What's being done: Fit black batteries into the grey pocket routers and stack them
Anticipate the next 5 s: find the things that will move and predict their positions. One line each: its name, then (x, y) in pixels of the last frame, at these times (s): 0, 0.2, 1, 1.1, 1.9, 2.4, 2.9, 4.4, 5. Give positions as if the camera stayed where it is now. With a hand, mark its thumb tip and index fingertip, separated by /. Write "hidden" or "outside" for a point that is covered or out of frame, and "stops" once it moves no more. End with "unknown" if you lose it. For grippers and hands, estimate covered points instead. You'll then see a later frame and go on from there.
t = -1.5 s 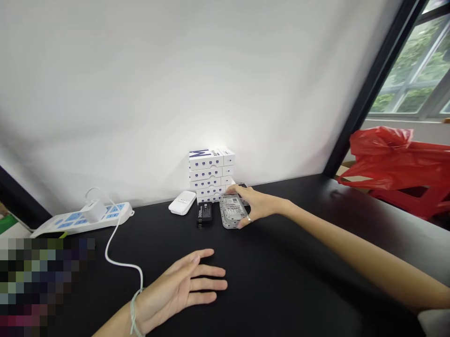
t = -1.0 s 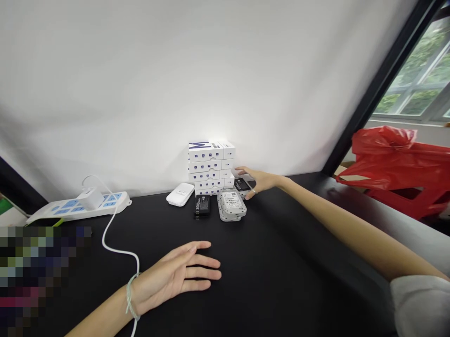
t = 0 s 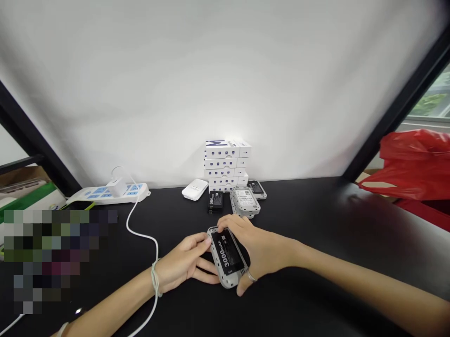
grey pocket router: (227, 256) (222, 263) (223, 254) (223, 252) (246, 199) (244, 195) stops
grey pocket router: (257, 190) (257, 190) (257, 190) (257, 190) (257, 190) (257, 190) (265, 193) (222, 258) (216, 237)
black battery: (229, 253) (224, 259) (215, 198) (215, 197) (216, 197) (216, 197) (216, 197) (216, 197) hidden
black battery: (256, 187) (256, 187) (256, 187) (256, 187) (256, 187) (256, 187) (264, 190) (224, 253) (218, 194)
left hand: (214, 235)/(221, 240) (213, 236)/(221, 242) (210, 233)/(216, 238) (209, 233)/(216, 238) (210, 231)/(220, 234) (212, 234)/(221, 237) (212, 235)/(221, 238) (216, 243)/(226, 248) (206, 228)/(211, 231)
right hand: (241, 291)/(220, 234) (241, 305)/(221, 238) (215, 195)/(214, 189) (217, 194)/(215, 190) (252, 220)/(244, 187) (257, 201)/(253, 182) (265, 203)/(263, 183) (238, 297)/(224, 231) (213, 195)/(214, 196)

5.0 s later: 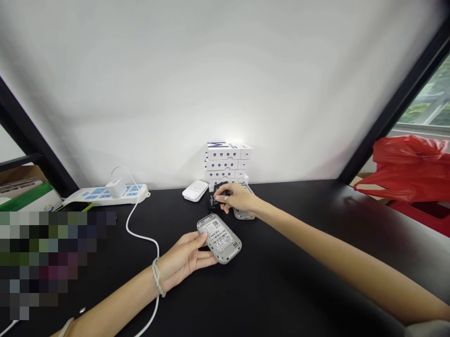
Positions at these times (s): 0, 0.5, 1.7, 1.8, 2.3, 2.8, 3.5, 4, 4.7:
grey pocket router: (219, 238) (220, 239) (249, 192) (249, 192) (249, 192) (250, 188) (214, 248) (214, 247) (217, 251)
black battery: (220, 195) (214, 197) (218, 197) (218, 197) (218, 197) (218, 197) (214, 199) (214, 204) (218, 248)
left hand: (209, 229)/(214, 232) (211, 230)/(215, 233) (210, 229)/(229, 244) (214, 231)/(225, 242) (220, 249)/(215, 261) (220, 245)/(217, 256) (202, 222)/(228, 235) (191, 218)/(224, 232) (213, 236)/(221, 237)
right hand: (216, 196)/(215, 198) (219, 198)/(218, 200) (264, 198)/(262, 187) (274, 198)/(278, 204) (255, 226)/(267, 234) (259, 184)/(272, 189) (216, 211)/(218, 203) (209, 223)/(204, 192) (220, 292)/(207, 223)

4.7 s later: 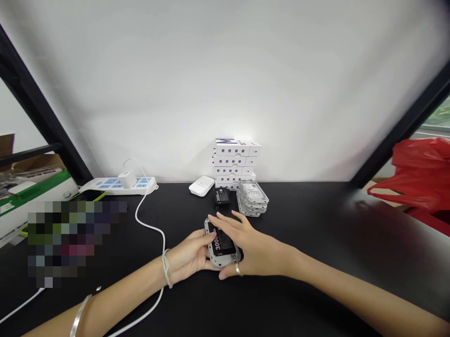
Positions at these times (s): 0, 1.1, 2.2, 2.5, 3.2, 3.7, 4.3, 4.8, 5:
grey pocket router: (252, 194) (252, 194) (221, 240) (221, 239) (222, 240) (223, 240) (221, 242) (272, 189) (265, 188)
grey pocket router: (221, 243) (267, 192) (266, 193) (266, 193) (266, 193) (266, 193) (266, 193) hidden hidden
black battery: (222, 196) (222, 196) (222, 195) (227, 202) (223, 237) (224, 231) (222, 237) (273, 186) (265, 186)
black battery: (223, 241) (266, 189) (265, 190) (265, 190) (265, 190) (265, 190) (265, 190) hidden hidden
left hand: (218, 229)/(225, 231) (216, 223)/(234, 240) (212, 220)/(223, 225) (211, 219)/(224, 227) (219, 226)/(225, 221) (219, 227)/(226, 226) (221, 236)/(224, 224) (211, 218)/(228, 231) (215, 223)/(227, 231)
right hand: (223, 282)/(212, 216) (268, 195)/(259, 174) (225, 208)/(223, 200) (228, 217)/(222, 192) (226, 271)/(212, 212) (223, 253)/(217, 215) (223, 281)/(210, 224) (276, 199)/(264, 181) (269, 200)/(257, 178)

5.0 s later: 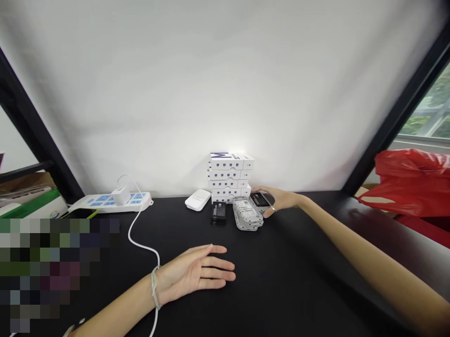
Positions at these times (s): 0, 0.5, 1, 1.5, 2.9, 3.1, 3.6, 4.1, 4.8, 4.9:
grey pocket router: (248, 212) (246, 212) (213, 262) (213, 258) (263, 201) stops
grey pocket router: hidden hidden (248, 218) (248, 218) (248, 218) (248, 218) (246, 216) (219, 260) (213, 251) (213, 251)
black battery: (219, 212) (219, 212) (219, 212) (222, 213) (264, 199) stops
left hand: (212, 242)/(225, 251) (214, 246)/(226, 252) (217, 249)/(221, 237) (199, 225)/(222, 237) (199, 226)/(222, 236) (201, 228)/(223, 238) (202, 228)/(226, 241) (206, 231)/(231, 245) (199, 226)/(224, 241) (198, 227)/(224, 240)
right hand: (265, 214)/(252, 191) (255, 229)/(236, 197) (220, 289)/(202, 230) (221, 226)/(220, 208) (266, 215)/(260, 191) (265, 214)/(255, 195) (248, 235)/(235, 199) (222, 288)/(203, 222) (221, 220)/(221, 198) (218, 227)/(217, 197)

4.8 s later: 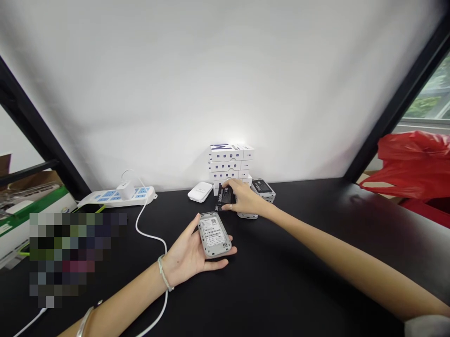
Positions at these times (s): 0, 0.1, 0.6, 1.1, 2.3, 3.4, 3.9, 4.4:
grey pocket router: (214, 235) (215, 235) (215, 237) (259, 226) (279, 219) stops
grey pocket router: (247, 213) (247, 213) (247, 213) (247, 213) (243, 215) (215, 234) (216, 231) (217, 231)
black battery: (225, 197) (224, 199) (216, 234) (260, 223) (278, 216) stops
black battery: hidden hidden (220, 206) (220, 206) (220, 206) (225, 207) (213, 224) (216, 226)
left hand: (201, 214)/(226, 228) (200, 215)/(226, 226) (199, 213)/(226, 229) (199, 213)/(227, 230) (204, 222)/(227, 237) (200, 215)/(222, 222) (199, 214)/(220, 221) (209, 222)/(221, 225)
right hand: (223, 209)/(223, 189) (220, 215)/(218, 187) (221, 261)/(207, 220) (272, 256)/(248, 208) (241, 230)/(233, 195) (222, 218)/(218, 203) (211, 246)/(201, 207) (214, 242)/(205, 205)

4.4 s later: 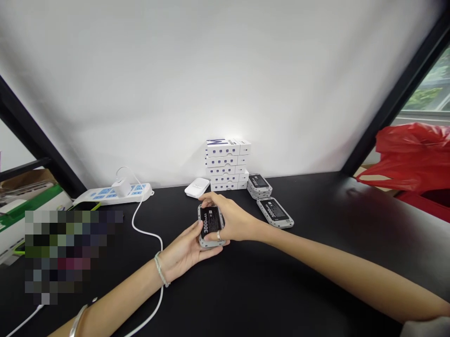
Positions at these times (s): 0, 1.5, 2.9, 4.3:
grey pocket router: (259, 183) (259, 183) (261, 188) (208, 234)
grey pocket router: (212, 227) (219, 220) (278, 213) (278, 213)
black battery: (258, 181) (258, 181) (262, 185) (230, 195)
black battery: (212, 221) (219, 218) (279, 211) hidden
left hand: (205, 218)/(217, 220) (213, 224)/(220, 219) (211, 223)/(222, 228) (200, 215)/(218, 222)
right hand: (209, 237)/(200, 201) (214, 248)/(209, 195) (260, 206)/(253, 172) (228, 192)/(230, 191)

